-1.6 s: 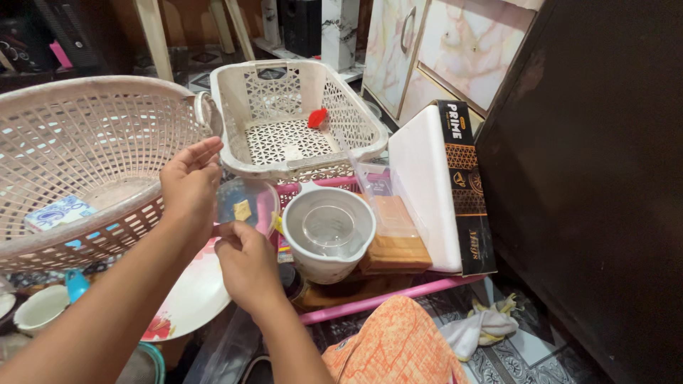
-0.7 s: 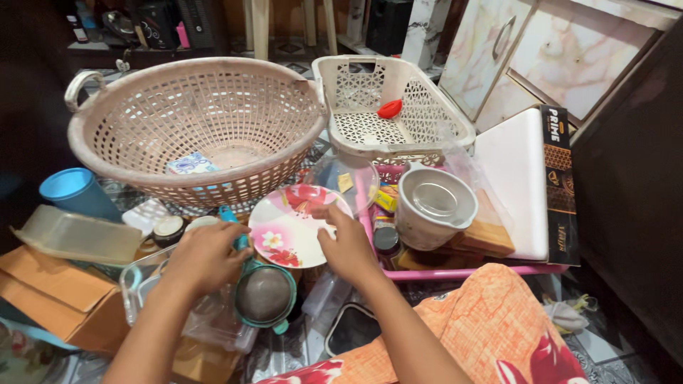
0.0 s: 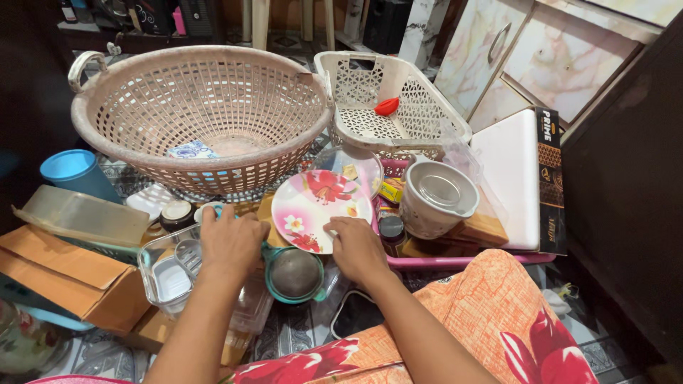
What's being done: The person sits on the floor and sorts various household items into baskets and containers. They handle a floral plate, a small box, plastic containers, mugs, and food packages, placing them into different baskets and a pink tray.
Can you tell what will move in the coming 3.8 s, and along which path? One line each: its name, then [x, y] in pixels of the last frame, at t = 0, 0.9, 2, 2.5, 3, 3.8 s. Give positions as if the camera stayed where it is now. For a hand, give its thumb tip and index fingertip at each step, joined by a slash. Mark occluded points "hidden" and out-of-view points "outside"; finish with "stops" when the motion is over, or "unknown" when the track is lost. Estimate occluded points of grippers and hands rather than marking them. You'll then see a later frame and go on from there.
blue tea strainer: [290, 271] [340, 125] [372, 122] [365, 127] [367, 127] hidden
floral plate: [320, 210] [327, 224] stops
left hand: [256, 231]/[256, 236] [327, 165]/[325, 159] [373, 141]/[366, 145] [374, 141]/[366, 145] [360, 162]/[370, 136] [310, 208]/[317, 186]
right hand: [339, 238]/[328, 228] [332, 166]/[320, 170] [382, 131]/[394, 116] [369, 125]/[385, 124] [369, 135]/[375, 136] [349, 152]/[355, 122]

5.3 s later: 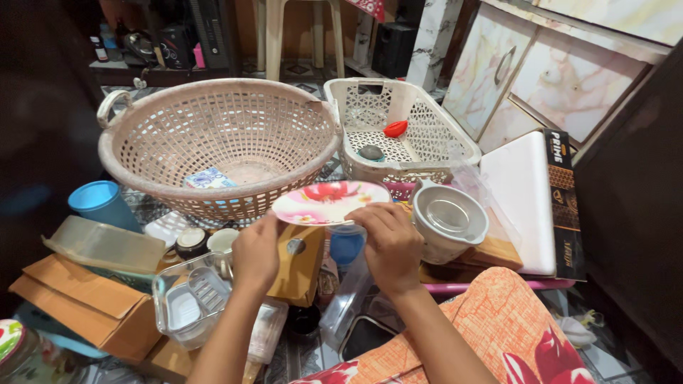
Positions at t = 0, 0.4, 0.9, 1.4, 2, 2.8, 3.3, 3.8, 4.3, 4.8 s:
floral plate: [331, 203] [339, 191] [350, 154] [414, 133] [369, 155] [406, 161] [394, 158] stops
left hand: [272, 213]/[281, 223] [312, 212]/[319, 198] [337, 182]/[339, 171] [368, 161]/[364, 145] [382, 173]/[380, 160] [371, 181]/[377, 164] [363, 191]/[366, 171] [261, 251]/[270, 236] [224, 260]/[219, 238] [298, 270]/[279, 231]
right hand: [373, 229]/[354, 216] [390, 208]/[396, 176] [402, 194]/[412, 185] [440, 140]/[436, 132] [401, 141]/[415, 143] [384, 148]/[382, 152] [367, 151]/[369, 136] [299, 248]/[286, 219] [322, 258]/[317, 235] [322, 265]/[318, 244]

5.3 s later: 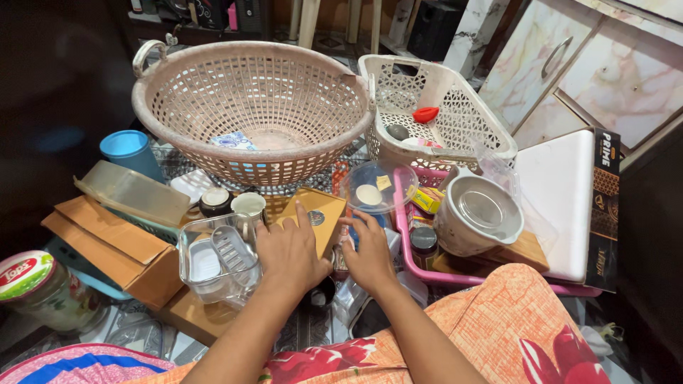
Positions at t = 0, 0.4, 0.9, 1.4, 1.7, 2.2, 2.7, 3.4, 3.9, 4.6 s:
small yellow cardboard box: [314, 222] [310, 222] [326, 203] [324, 192] [339, 171] [342, 165] [339, 165] [313, 197] [314, 224] [312, 225]
left hand: [327, 265]/[295, 201] [325, 274]/[283, 212] [317, 247]/[312, 161] [306, 208]/[270, 143] [304, 184]/[278, 133] [298, 172]/[280, 130] [305, 166]/[282, 140] [333, 220]/[292, 141] [336, 226]/[293, 161] [326, 230]/[286, 161]
right hand: [345, 241]/[344, 220] [347, 239]/[347, 218] [386, 202]/[389, 194] [375, 193]/[364, 181] [380, 190]/[393, 165] [385, 185]/[400, 161] [385, 186]/[396, 161] [357, 201]/[358, 192] [334, 202]/[326, 186] [319, 213]/[323, 185]

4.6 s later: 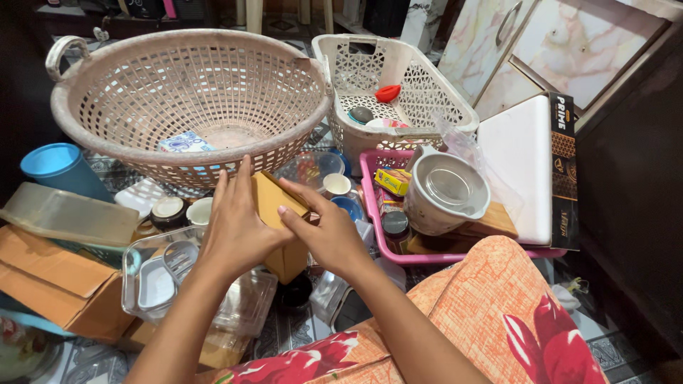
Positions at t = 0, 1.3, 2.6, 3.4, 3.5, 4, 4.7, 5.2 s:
small yellow cardboard box: [280, 224] [291, 90] [247, 146] [241, 128] stops
clear tub holding a soap dish: [163, 273] [163, 273] [163, 273] [163, 273] [163, 273] [163, 273] [170, 282] [260, 213]
left hand: [294, 229]/[241, 159] [191, 164]/[164, 147] [165, 143]/[163, 162] [163, 140]/[164, 147] [164, 135]/[162, 133] [175, 170]/[175, 155] [164, 245]/[165, 234] [233, 221]/[227, 221]
right hand: [283, 212]/[285, 181] [293, 127]/[328, 88] [245, 142]/[263, 132] [251, 124]/[247, 124] [239, 114]/[245, 114] [257, 184]/[252, 148] [310, 212]/[302, 196] [314, 202]/[311, 193]

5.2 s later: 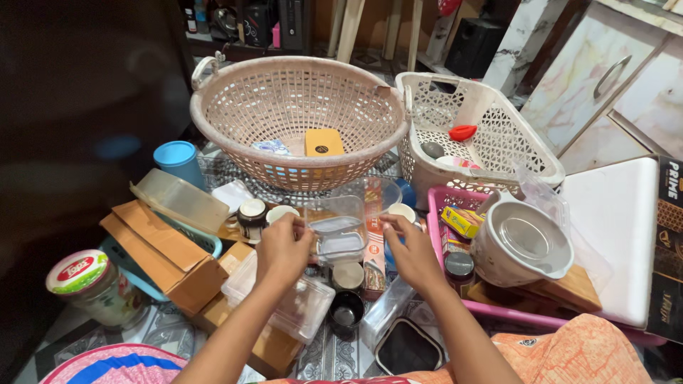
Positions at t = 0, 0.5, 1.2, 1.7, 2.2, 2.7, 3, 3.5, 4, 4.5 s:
clear tub holding a soap dish: [335, 228] [353, 245] stops
flat clear plastic case: [283, 299] [291, 307] [319, 227] [394, 206] [397, 208] [387, 200] [376, 196] [377, 207] [363, 202] [355, 206]
left hand: [309, 231]/[303, 229] [309, 282]/[315, 260] [319, 253]/[301, 203] [383, 216]/[375, 187] [352, 215]/[356, 190] [355, 221]/[351, 188] [338, 210]/[341, 172] [323, 210]/[353, 180] [336, 195]/[322, 168] [327, 185]/[314, 175]
right hand: [386, 227]/[382, 218] [376, 244]/[385, 215] [389, 213]/[390, 196] [404, 203]/[412, 183] [407, 206]/[414, 190] [410, 184]/[423, 188] [395, 204]/[409, 182] [392, 203]/[399, 191] [399, 192]/[414, 159] [397, 191]/[400, 168]

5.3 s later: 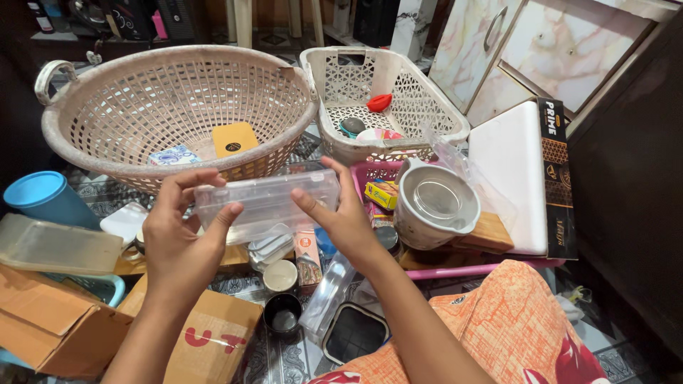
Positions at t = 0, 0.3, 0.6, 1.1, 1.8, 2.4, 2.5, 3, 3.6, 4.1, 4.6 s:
flat clear plastic case: [267, 203] [272, 209] [278, 223] [280, 223] [271, 234] [264, 234] [266, 233] [268, 230] [268, 231] [263, 237] [265, 237]
left hand: [239, 205]/[220, 178] [248, 216]/[247, 195] [240, 220]/[244, 209] [226, 208]/[235, 200] [242, 219]/[244, 209] [240, 218]/[240, 216] [239, 219]/[239, 216] [243, 221]/[243, 211] [243, 220]/[240, 216] [247, 221]/[246, 216] [249, 218]/[246, 217]
right hand: [297, 194]/[320, 159] [294, 213]/[309, 181] [294, 219]/[298, 186] [319, 195]/[309, 197] [294, 205]/[298, 202] [272, 214]/[282, 210] [272, 214]/[282, 210] [273, 218]/[284, 207] [275, 217]/[284, 209] [271, 226]/[280, 214] [273, 219]/[280, 211]

